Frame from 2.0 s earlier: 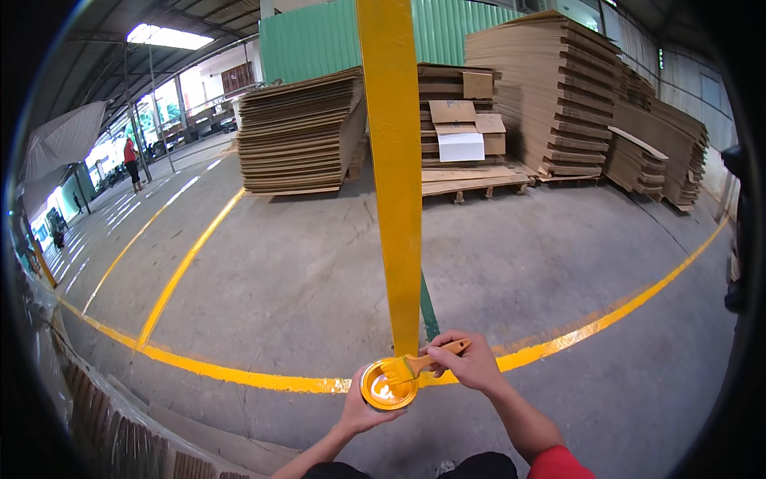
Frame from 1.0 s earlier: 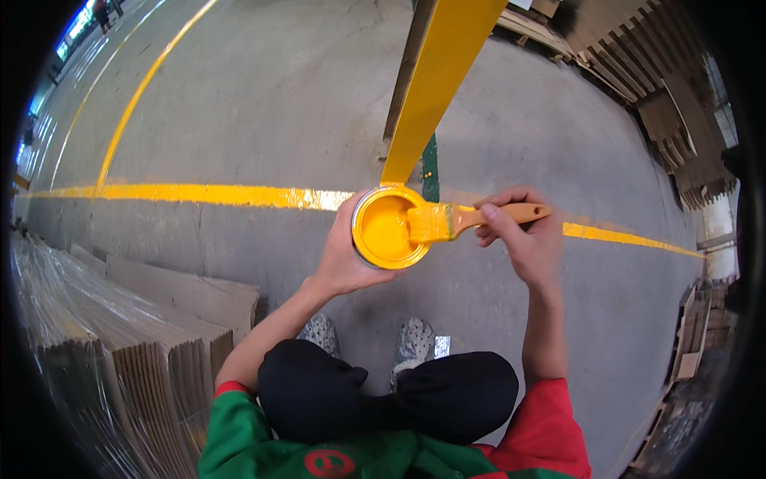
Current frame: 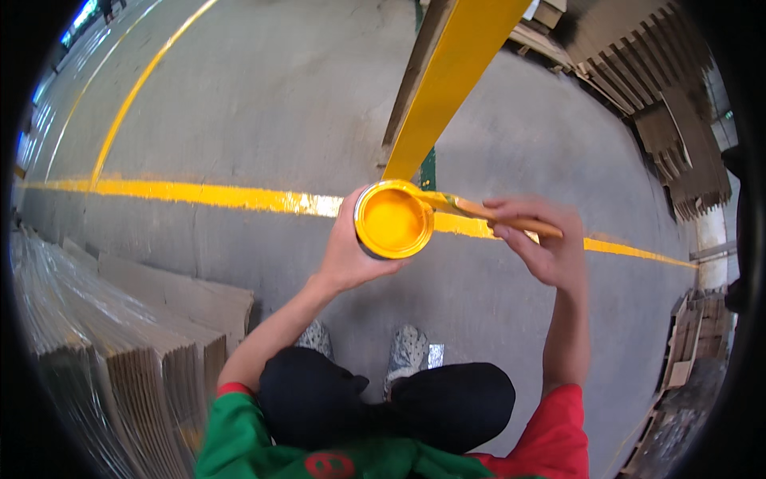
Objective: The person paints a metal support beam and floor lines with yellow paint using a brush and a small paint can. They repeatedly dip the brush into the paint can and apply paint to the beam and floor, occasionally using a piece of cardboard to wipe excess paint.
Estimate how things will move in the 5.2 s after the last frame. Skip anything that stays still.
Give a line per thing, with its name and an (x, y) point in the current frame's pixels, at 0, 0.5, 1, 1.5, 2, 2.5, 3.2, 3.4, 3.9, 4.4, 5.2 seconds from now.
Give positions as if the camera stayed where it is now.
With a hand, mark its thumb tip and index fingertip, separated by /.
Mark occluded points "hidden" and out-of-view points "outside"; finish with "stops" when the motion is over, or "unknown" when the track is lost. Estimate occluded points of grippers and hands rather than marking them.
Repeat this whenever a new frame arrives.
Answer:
small can of yellow paint: (393, 220) (374, 235) (372, 240) (374, 240) (373, 241) (372, 240) (373, 239) (370, 242) (350, 238) (345, 252) (392, 206)
paintbrush with orange handle: (476, 211) outside (460, 126) (624, 1) (528, 76) (516, 90) outside (440, 125) (498, 79) (414, 200) (444, 181)
left hand: (403, 259)/(372, 187) (388, 275)/(357, 205) (386, 280)/(357, 208) (389, 282)/(359, 207) (386, 282)/(358, 208) (387, 283)/(358, 209) (387, 280)/(356, 207) (386, 285)/(354, 209) (368, 280)/(329, 205) (363, 286)/(324, 222) (405, 243)/(373, 174)
right hand: (500, 229)/(494, 214) (602, 24)/(602, 4) (470, 159)/(465, 147) (611, 26)/(615, 9) (530, 91)/(518, 73) (515, 122)/(507, 105) (541, 33)/(536, 15) (448, 155)/(442, 148) (497, 119)/(491, 103) (425, 210)/(420, 202) (466, 179)/(474, 164)

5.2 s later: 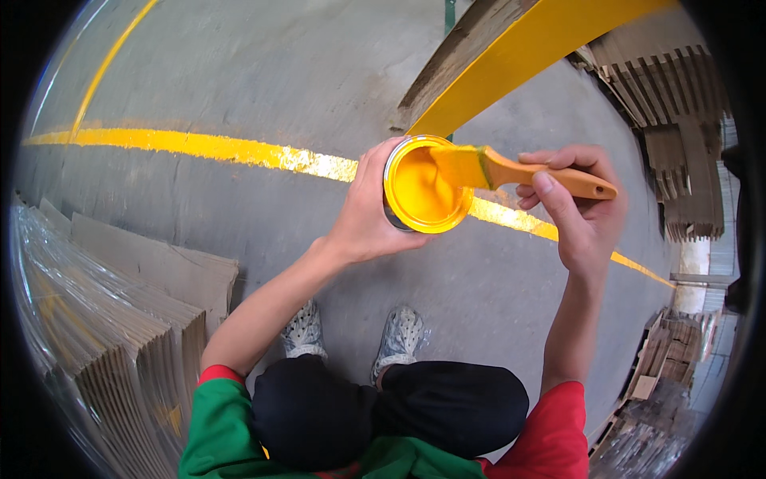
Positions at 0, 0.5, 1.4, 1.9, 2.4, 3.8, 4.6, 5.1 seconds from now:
small can of yellow paint: (426, 184) (435, 177) (339, 232) (333, 234) (324, 233) (315, 234) stops
paintbrush with orange handle: (512, 172) (537, 167) (481, 118) (478, 128) (457, 131) (414, 166) (414, 177) (408, 173)
left hand: (432, 229)/(410, 141) (435, 221)/(418, 133) (359, 276)/(315, 198) (354, 278)/(309, 202) (345, 277)/(295, 201) (338, 276)/(285, 204) stops
right hand: (541, 178)/(550, 161) (573, 170)/(577, 156) (478, 153)/(476, 146) (483, 153)/(478, 141) (451, 161)/(446, 151) (417, 182)/(412, 172) (414, 193)/(411, 184) (407, 185)/(405, 178)

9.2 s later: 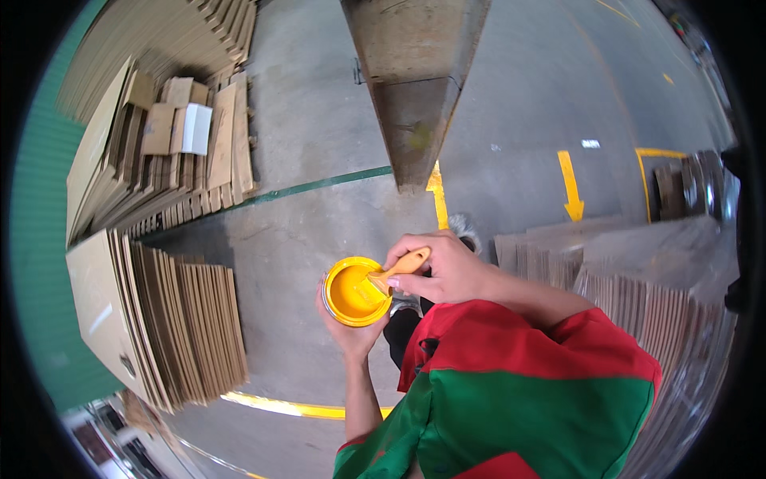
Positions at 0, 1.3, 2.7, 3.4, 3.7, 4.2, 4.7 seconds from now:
small can of yellow paint: (357, 291) (397, 206) (418, 190) (353, 192) (316, 182) stops
paintbrush with orange handle: (388, 275) (415, 216) (453, 210) (435, 168) (422, 135) (422, 122) (422, 120)
left hand: (392, 306)/(323, 282) (407, 245)/(377, 177) (427, 222)/(398, 160) (352, 221)/(346, 162) (312, 214)/(315, 152) (306, 214)/(314, 152) (304, 216)/(312, 154)
right hand: (391, 282)/(389, 264) (423, 241)/(425, 219) (461, 244)/(457, 228) (425, 184)/(441, 194) (401, 147)/(411, 159) (399, 122)/(405, 138) (402, 122)/(406, 136)

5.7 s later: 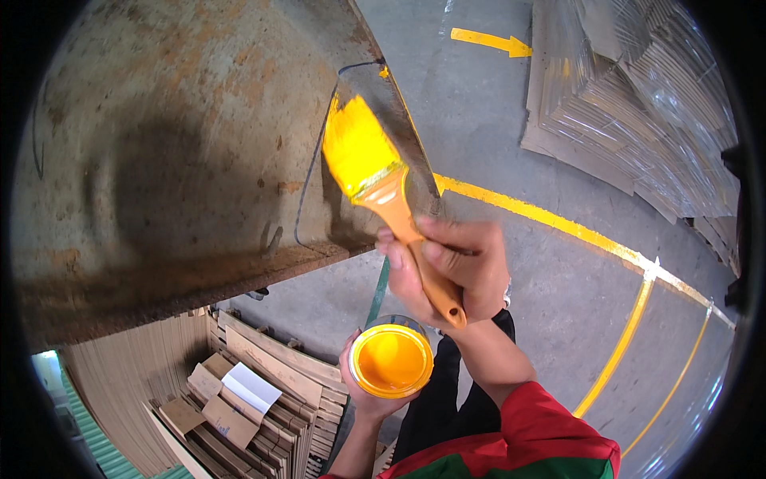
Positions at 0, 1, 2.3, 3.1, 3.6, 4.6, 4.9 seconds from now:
paintbrush with orange handle: (393, 206) (394, 209) (405, 220) (412, 179) (392, 199) (401, 247) (409, 238)
right hand: (389, 247)/(428, 253) (382, 259)/(426, 261) (419, 267)/(456, 261) (401, 224)/(449, 229) (384, 242)/(426, 247) (415, 282)/(450, 266) (428, 266)/(461, 244)

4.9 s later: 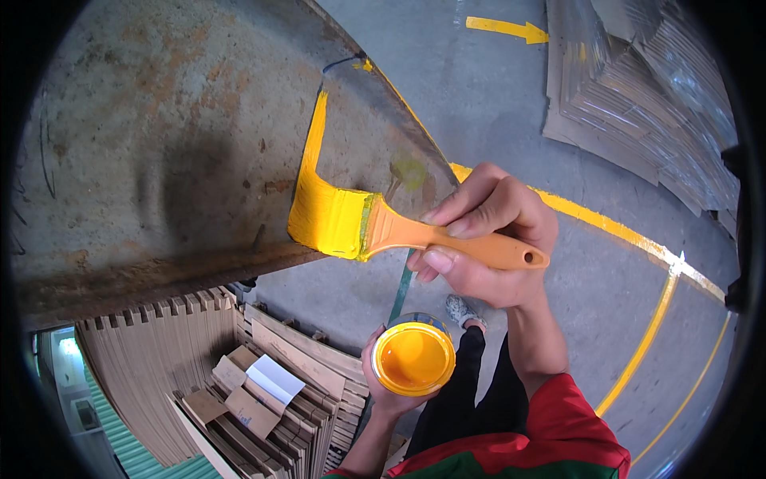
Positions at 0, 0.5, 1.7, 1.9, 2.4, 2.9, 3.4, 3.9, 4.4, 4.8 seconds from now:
paintbrush with orange handle: (405, 232) (432, 221) (411, 235) (432, 187) (414, 196) (453, 108) (444, 91) (438, 74) (438, 91) (439, 104)
right hand: (424, 261)/(458, 239) (460, 252)/(493, 227) (432, 268)/(466, 248) (431, 232)/(477, 228) (408, 236)/(447, 235) (497, 114)/(514, 86) (495, 75)/(493, 47) (489, 53)/(484, 29) (484, 102)/(506, 72) (468, 129)/(508, 95)

